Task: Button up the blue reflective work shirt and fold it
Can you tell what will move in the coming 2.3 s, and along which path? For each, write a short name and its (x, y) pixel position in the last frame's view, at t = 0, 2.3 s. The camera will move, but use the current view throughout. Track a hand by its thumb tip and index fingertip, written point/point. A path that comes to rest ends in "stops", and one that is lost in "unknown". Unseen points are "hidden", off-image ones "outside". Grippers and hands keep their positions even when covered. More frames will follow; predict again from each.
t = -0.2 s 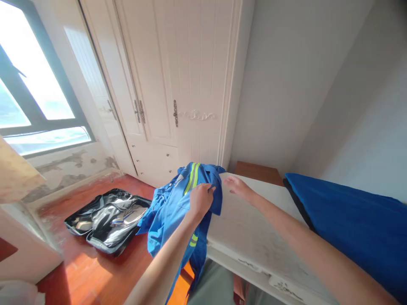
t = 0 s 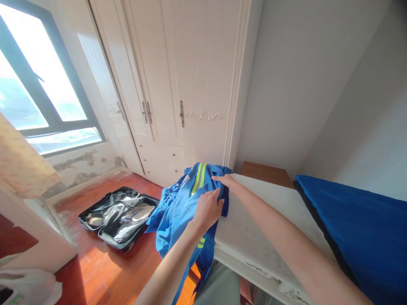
blue work shirt with reflective stripes: (193, 202) (370, 184)
left hand: (222, 199)/(223, 194) (212, 196)/(207, 181)
right hand: (212, 176)/(215, 180) outside

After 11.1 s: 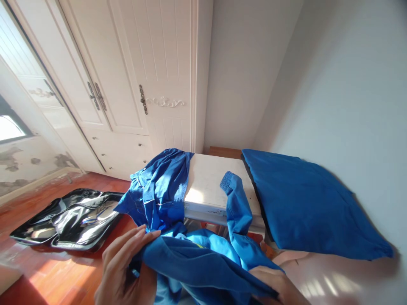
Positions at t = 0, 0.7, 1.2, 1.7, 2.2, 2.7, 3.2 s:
blue work shirt with reflective stripes: (207, 267) (212, 272) (229, 271) (229, 274) (233, 267) (228, 276) (225, 272)
left hand: (156, 245)/(152, 237) (144, 244)/(149, 232) (144, 246)/(146, 236) (138, 245)/(141, 248) (202, 250)/(198, 221) (209, 226)/(216, 223) (193, 221)/(202, 215)
right hand: (250, 297)/(239, 281) (298, 274)/(281, 256) unknown

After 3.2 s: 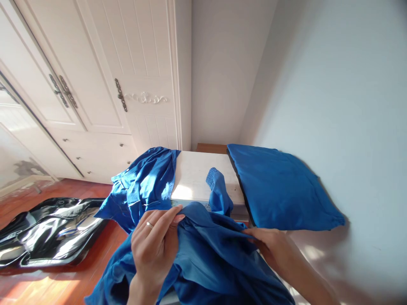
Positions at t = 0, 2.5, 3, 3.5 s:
blue work shirt with reflective stripes: (207, 258) (264, 175) (232, 167) (216, 175)
left hand: (177, 216)/(185, 210) (151, 133)/(137, 135) (177, 32)/(154, 59) (180, 82)/(168, 82)

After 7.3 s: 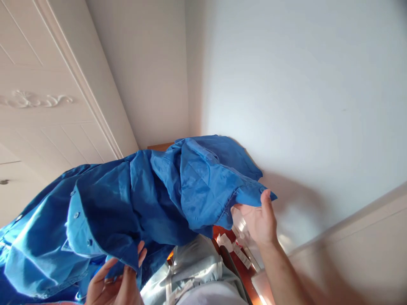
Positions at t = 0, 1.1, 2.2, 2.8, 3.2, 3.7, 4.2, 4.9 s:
blue work shirt with reflective stripes: (156, 199) (147, 200) (148, 206) (153, 203) (153, 205) (151, 203) (153, 200) (147, 202)
left hand: (134, 251)/(120, 257) (164, 229)/(164, 218) (178, 266)/(195, 281) (146, 254)/(148, 250) (137, 249)/(127, 252) (147, 247)/(141, 253) (150, 245)/(126, 248) (142, 239)/(140, 238)
right hand: (261, 187)/(237, 178) (182, 215)/(183, 202) (178, 213)/(181, 207) (185, 227)/(190, 218) (191, 255)/(185, 237) (183, 207)/(180, 198) (177, 216)/(178, 219) (160, 240)/(159, 236)

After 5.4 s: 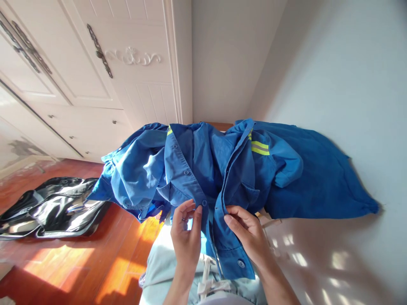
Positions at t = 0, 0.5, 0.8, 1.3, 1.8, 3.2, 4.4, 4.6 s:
left hand: (200, 208)/(193, 203) (207, 213)/(192, 201) (206, 212)/(198, 206) (207, 210)/(201, 205) (209, 214)/(206, 206) (215, 206)/(218, 211) (211, 207)/(217, 208) (208, 207)/(217, 208)
right hand: (225, 216)/(220, 215) (226, 218)/(219, 213) (217, 214)/(213, 206) (212, 212)/(209, 200) (217, 204)/(214, 203) (226, 206)/(220, 195) (224, 210)/(218, 204) (222, 210)/(217, 203)

